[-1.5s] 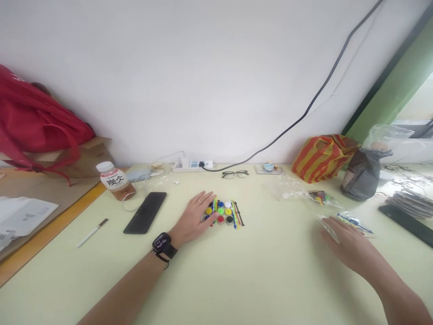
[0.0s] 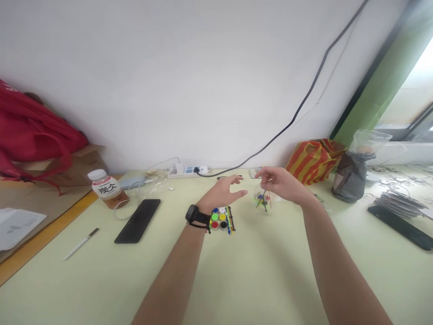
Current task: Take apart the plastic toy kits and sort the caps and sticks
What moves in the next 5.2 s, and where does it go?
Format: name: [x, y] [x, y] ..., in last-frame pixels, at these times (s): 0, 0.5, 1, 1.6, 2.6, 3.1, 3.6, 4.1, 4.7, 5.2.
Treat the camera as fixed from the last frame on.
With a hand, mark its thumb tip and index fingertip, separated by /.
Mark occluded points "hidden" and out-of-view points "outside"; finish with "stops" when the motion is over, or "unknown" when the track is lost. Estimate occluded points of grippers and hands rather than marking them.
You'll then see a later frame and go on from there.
clear plastic toy kit bag: [264, 192] [267, 182] [286, 189] [286, 189] [286, 189] hidden hidden hidden hidden hidden
white plastic cap: hidden hidden hidden hidden [232, 191] [240, 203] [236, 207] hidden hidden hidden
blue plastic cap: hidden hidden [252, 202] [253, 202] [264, 222] [264, 222] [264, 222] [253, 208] [242, 196] [246, 209]
white plastic stick: hidden hidden [250, 207] [228, 192] [233, 190] [250, 196] [253, 206] stops
blue plastic stick: hidden hidden hidden hidden [265, 220] [265, 220] [266, 220] [254, 208] [244, 196] [251, 196]
left hand: [249, 194]/[246, 182] [250, 180]/[248, 175] [250, 212]/[252, 203] [238, 198]/[232, 196] [241, 194]/[236, 194] [246, 211]/[244, 208] [237, 221]/[239, 207] [244, 212]/[244, 195] [244, 200]/[243, 197] [246, 212]/[249, 212]
right hand: [263, 186]/[257, 181] [269, 167]/[270, 161] [295, 171]/[298, 173] [257, 209]/[251, 204] [236, 196]/[237, 192] [253, 201]/[249, 199] [263, 221]/[266, 216] [252, 209]/[257, 209] [245, 198]/[244, 196] [254, 201]/[249, 198]

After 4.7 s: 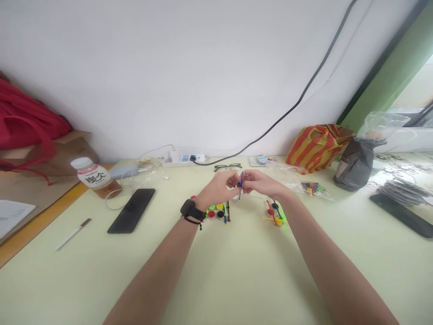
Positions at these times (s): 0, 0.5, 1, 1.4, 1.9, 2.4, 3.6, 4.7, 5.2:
blue plastic cap: [239, 185] [243, 198] stops
red plastic cap: [270, 212] [270, 212] [270, 212] [269, 210] [255, 192] [240, 180] [235, 207] stops
black plastic cap: [275, 206] [275, 206] [275, 206] [275, 206] [275, 206] [275, 206] [275, 206] [247, 179] [241, 174]
blue plastic stick: [241, 185] [248, 185] [253, 193] stops
red plastic stick: [271, 212] [271, 212] [271, 212] [266, 206] [260, 198] [241, 185] [249, 194] stops
black plastic stick: [278, 211] [278, 211] [278, 211] [278, 211] [278, 211] [278, 211] [271, 206] [252, 174] [242, 173]
left hand: [242, 189]/[241, 187] [244, 202]/[247, 201] [241, 202]/[244, 201] [242, 204]/[244, 201] [241, 200]/[242, 193] [247, 184]/[243, 179] [237, 211]/[237, 198] [251, 184]/[253, 176] [244, 169]/[245, 170]
right hand: [243, 187]/[241, 185] [252, 190]/[247, 187] [271, 212]/[275, 209] [273, 210]/[272, 211] [254, 192]/[255, 191] [243, 182]/[244, 180] [281, 208]/[276, 202] [252, 182]/[249, 180] [246, 175]/[245, 172]

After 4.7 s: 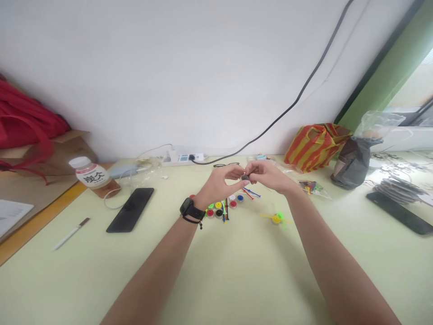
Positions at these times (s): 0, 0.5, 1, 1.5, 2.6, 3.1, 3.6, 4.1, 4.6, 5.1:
black plastic cap: [245, 178] [239, 173] [242, 171] [239, 178] hidden [241, 206] stops
yellow plastic cap: [276, 219] [276, 219] [276, 219] [276, 219] [276, 219] [276, 219] [274, 214] [264, 194] [243, 183] [242, 175]
blue plastic stick: [252, 192] [252, 192] [252, 192] [252, 192] [258, 206] stops
red plastic stick: [248, 194] [248, 194] [248, 194] [248, 194] [253, 202] stops
black plastic stick: [249, 173] [240, 172] [244, 172] [242, 176] [258, 204] stops
yellow plastic stick: [275, 218] [275, 218] [275, 218] [275, 218] [275, 218] [274, 218] [275, 212] [262, 186] [245, 179] [243, 175]
left hand: [249, 183]/[250, 175] [242, 168]/[243, 169] [245, 178]/[242, 172] [243, 188]/[241, 186] [246, 208]/[248, 202] [245, 202]/[245, 197] [240, 191]/[239, 190] [235, 203]/[236, 196] [246, 182]/[249, 175] [245, 177]/[244, 175]
right hand: [250, 181]/[247, 179] [244, 174]/[243, 172] [244, 175]/[243, 172] [246, 180]/[241, 180] [255, 205]/[252, 199] [273, 222]/[272, 211] [271, 213]/[272, 211] [264, 189]/[269, 191] [248, 176]/[252, 180] [242, 178]/[243, 177]

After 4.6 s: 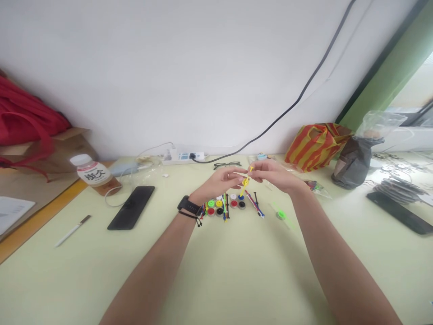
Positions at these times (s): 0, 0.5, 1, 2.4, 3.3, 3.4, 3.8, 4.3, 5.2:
yellow plastic cap: [245, 182] [244, 174] [240, 172] [234, 211] stops
green plastic cap: [281, 215] [281, 215] [281, 215] [263, 186] [249, 178] [249, 189] [250, 221] hidden hidden
yellow plastic stick: [247, 178] [245, 174] [241, 174] [257, 200] stops
green plastic stick: [282, 218] [282, 218] [282, 218] [263, 185] [253, 167] [254, 171] [263, 198] [255, 197] [254, 201]
left hand: [247, 181]/[250, 174] [247, 176]/[246, 174] [245, 178]/[243, 177] [251, 189]/[248, 188] [253, 187]/[250, 184] [254, 196]/[251, 193] [249, 229]/[253, 225] [249, 218]/[252, 209] [262, 228]/[254, 202]
right hand: [250, 176]/[253, 179] [244, 177]/[245, 177] [240, 178]/[240, 176] [257, 180]/[252, 179] [251, 177]/[250, 178] [253, 181]/[252, 181] [259, 198]/[261, 194] [253, 204]/[251, 195] [256, 194]/[247, 191]

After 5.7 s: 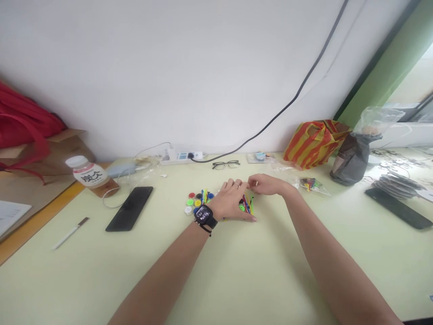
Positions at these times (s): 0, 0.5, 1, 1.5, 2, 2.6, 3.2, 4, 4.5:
red plastic stick: [251, 203] [251, 203] [251, 203] [249, 206] [249, 205] [246, 207] [243, 210] stops
green plastic stick: [252, 202] hidden hidden hidden hidden hidden [249, 214] stops
left hand: [256, 221]/[250, 193] [246, 206]/[244, 197] [245, 206]/[243, 197] [244, 202]/[243, 196] [244, 202]/[243, 195] [247, 209]/[244, 195] [233, 188]/[231, 177] [200, 205]/[203, 190] [199, 204]/[202, 191]
right hand: [256, 194]/[252, 192] [245, 200]/[247, 193] [244, 198]/[246, 193] [243, 198]/[246, 194] [246, 200]/[247, 195] [250, 204]/[247, 194] [244, 184]/[249, 191] [257, 190]/[253, 181] [273, 183]/[271, 174]

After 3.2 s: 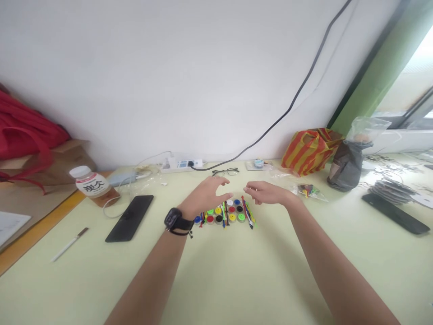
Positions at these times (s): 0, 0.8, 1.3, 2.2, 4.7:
clear plastic toy kit bag: [308, 191] [308, 191] [308, 191] [308, 191] [323, 210]
left hand: [234, 195]/[232, 184] [202, 211]/[204, 197] [201, 210]/[204, 198] [223, 234]/[225, 207] [203, 207]/[205, 196]
right hand: [245, 190]/[250, 197] [257, 197]/[253, 187] [273, 189]/[271, 180] [231, 217]/[227, 201] [330, 196]/[325, 199]

